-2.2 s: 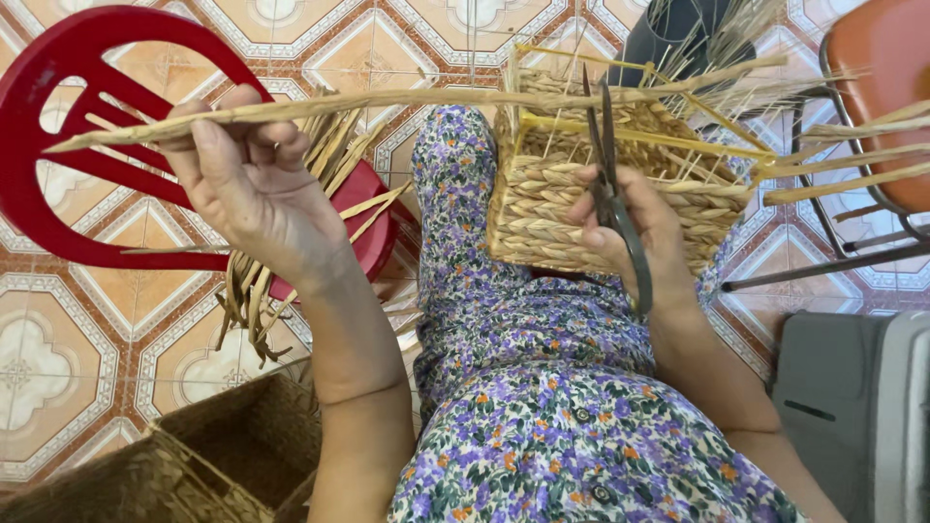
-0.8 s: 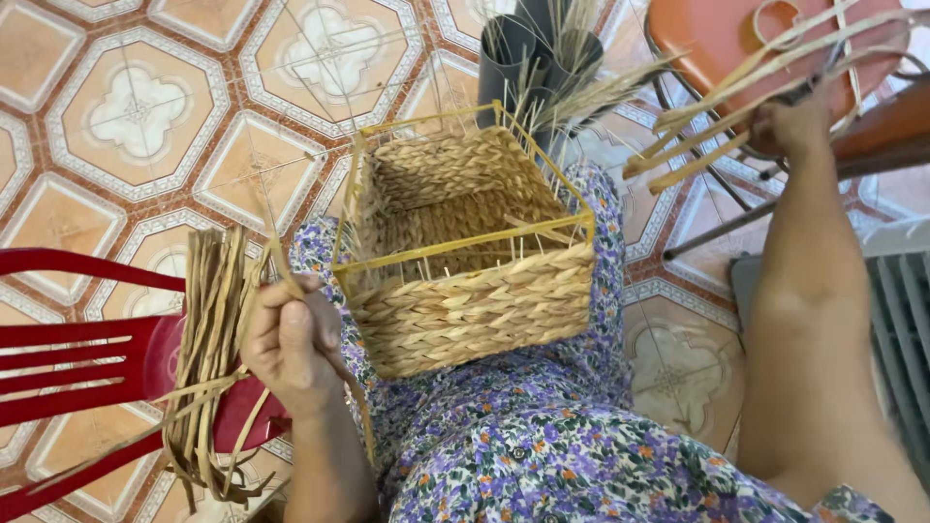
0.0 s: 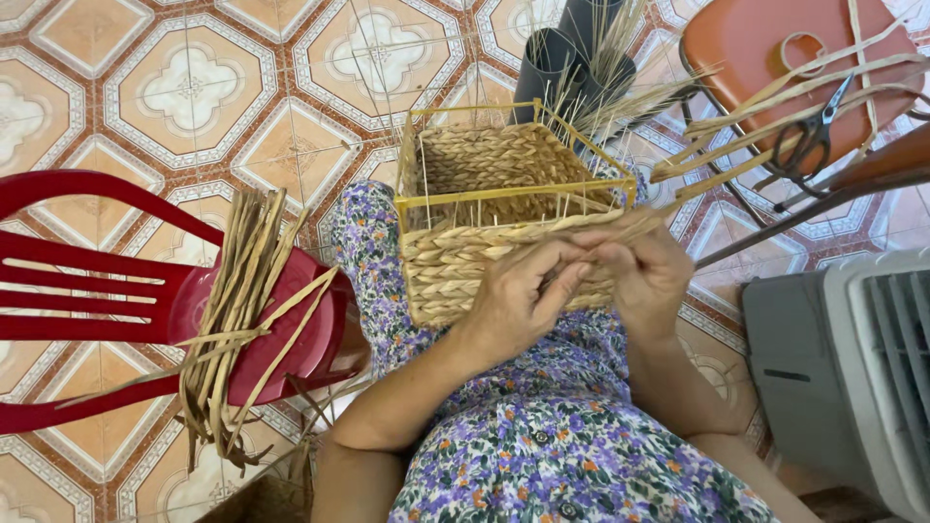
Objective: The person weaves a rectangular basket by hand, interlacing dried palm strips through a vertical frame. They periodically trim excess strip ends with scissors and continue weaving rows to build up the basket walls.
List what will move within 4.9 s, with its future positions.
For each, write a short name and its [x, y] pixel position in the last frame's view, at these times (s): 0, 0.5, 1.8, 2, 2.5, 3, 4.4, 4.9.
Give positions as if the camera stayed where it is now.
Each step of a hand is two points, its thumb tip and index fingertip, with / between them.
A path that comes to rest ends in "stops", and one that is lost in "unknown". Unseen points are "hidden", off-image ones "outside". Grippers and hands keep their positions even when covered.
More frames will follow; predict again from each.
single dried palm strip: [625, 230] [644, 232] [661, 306] [558, 299] [511, 231] [494, 230] [497, 252] [517, 215]
left hand: [582, 273]/[581, 264] [562, 307]/[553, 314] [514, 335]/[507, 328] [510, 325]/[500, 318] [450, 244]/[450, 232] [450, 220]/[450, 205] [477, 231]/[470, 229] [472, 234]/[473, 224]
right hand: [616, 246]/[600, 228] [610, 249]/[596, 247] [816, 256]/[813, 242] [596, 317]/[595, 287] [559, 235]/[572, 236] [518, 226]/[523, 225] [509, 264]/[516, 263] [548, 203]/[525, 204]

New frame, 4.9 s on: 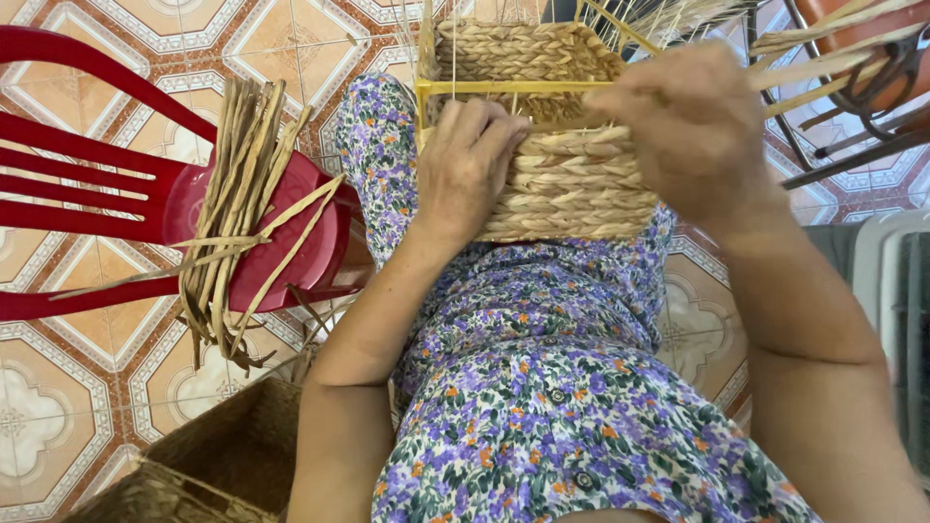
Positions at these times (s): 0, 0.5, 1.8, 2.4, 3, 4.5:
single dried palm strip: [581, 113] [597, 108] [556, 61] [550, 71] [542, 81] [508, 170]
left hand: [518, 137]/[521, 124] [522, 133]/[520, 124] [515, 143]/[519, 131] [501, 180]/[521, 141] [528, 173]/[508, 150] [499, 202]/[517, 216]
right hand: [628, 98]/[600, 96] [610, 144]/[611, 128] [575, 18]/[571, 22] [526, 52]/[525, 49] [524, 90]/[521, 89] [535, 131]/[539, 123]

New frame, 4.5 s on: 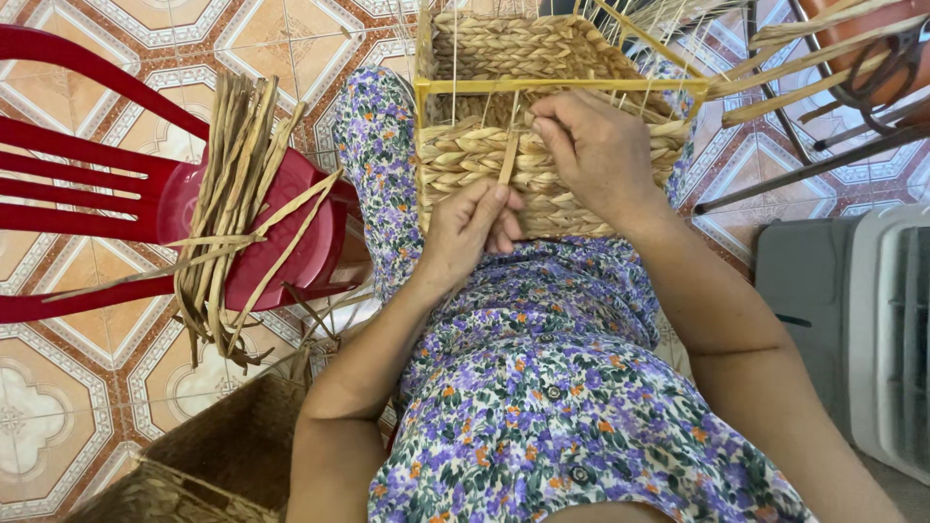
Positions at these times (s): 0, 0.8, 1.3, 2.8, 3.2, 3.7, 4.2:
single dried palm strip: [509, 160] [502, 200] [624, 272] [565, 127] [570, 145] [571, 129] [605, 155]
woven basket with yellow frame: [549, 119] [551, 114] [558, 116] [561, 106] stops
left hand: [499, 193]/[518, 207] [488, 270]/[489, 273] [516, 139]/[533, 109] [529, 119]/[528, 108] stops
right hand: [537, 120]/[541, 112] [530, 133]/[532, 110] [556, 174]/[562, 155] [577, 136]/[558, 126] [568, 118]/[570, 117] [564, 110]/[570, 104] [611, 110]/[640, 114]

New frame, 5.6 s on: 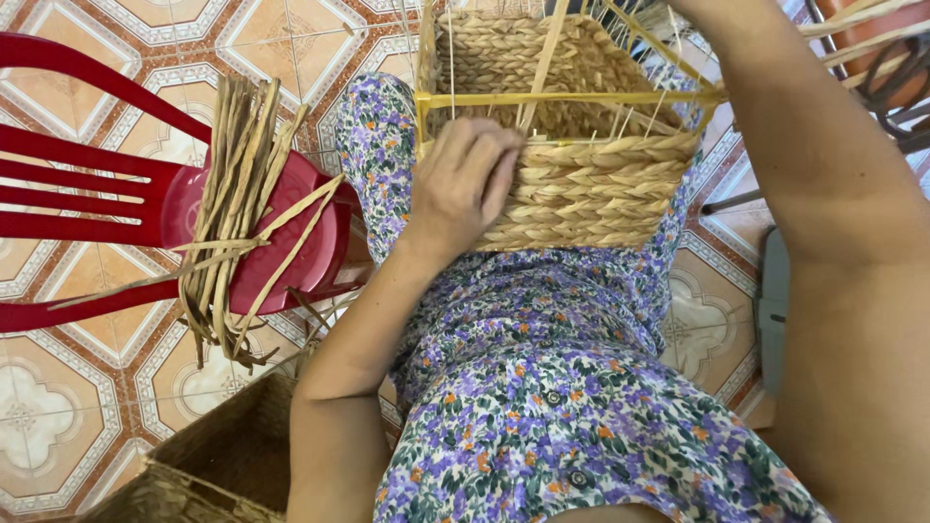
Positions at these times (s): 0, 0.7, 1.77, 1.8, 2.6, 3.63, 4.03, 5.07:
single dried palm strip: [546, 58] [545, 65] [542, 71] [542, 71] [540, 74] [524, 114] [526, 145] [586, 53]
left hand: [513, 151]/[511, 139] [516, 175]/[525, 150] [527, 167]/[521, 152] [527, 168]/[523, 152] [531, 173]/[526, 157] [505, 157]/[518, 126] [507, 166]/[520, 128] [526, 141]/[514, 134]

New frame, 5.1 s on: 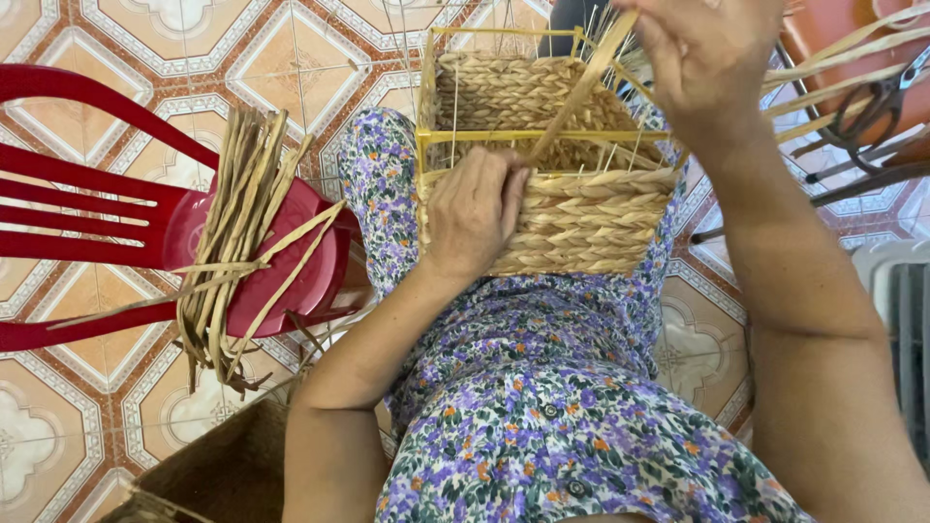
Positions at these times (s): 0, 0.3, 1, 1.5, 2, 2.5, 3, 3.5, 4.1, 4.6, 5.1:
single dried palm strip: [578, 93] [537, 173] [564, 97] [531, 110] [530, 113] [530, 117] [524, 116] [527, 126] [555, 249] [512, 271] [571, 68]
left hand: [524, 170]/[513, 163] [521, 171]/[507, 165] [514, 162]/[501, 161] [518, 203]/[523, 181] [532, 198]/[532, 181] [526, 206]/[535, 185] [516, 190]/[523, 164] [518, 180]/[519, 162] [510, 179]/[517, 159] [515, 185]/[529, 172] [529, 165]/[519, 162]
right hand: [642, 24]/[639, 17] [560, 168]/[557, 161] unknown

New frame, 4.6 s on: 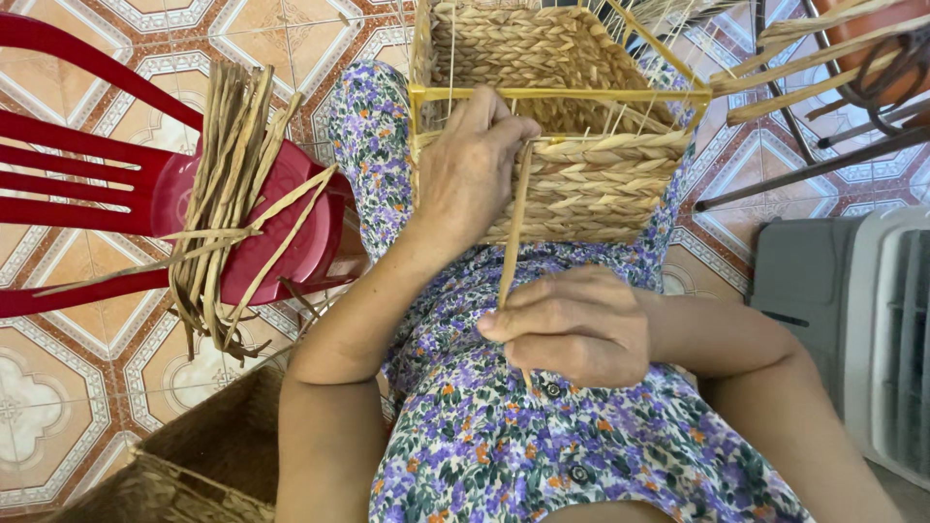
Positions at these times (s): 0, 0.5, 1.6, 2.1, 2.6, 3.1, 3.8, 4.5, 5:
single dried palm strip: [514, 240] [584, 10] [519, 114] [543, 57] [538, 71] [529, 72] [528, 82] [531, 87] [530, 104]
left hand: [518, 146]/[533, 131] [534, 124]/[523, 120] [538, 135]/[508, 131] [536, 132]/[515, 131] [524, 176]/[528, 155] [528, 168]/[533, 145] [531, 170]/[535, 152] [529, 157]/[529, 126] [528, 142]/[526, 129]
right hand: [517, 351]/[522, 335] outside [525, 83]/[538, 102] [545, 16]/outside outside/[540, 20] [532, 72]/[516, 73] [535, 88]/[516, 85] [538, 110]/[532, 113] [596, 12]/[603, 1]

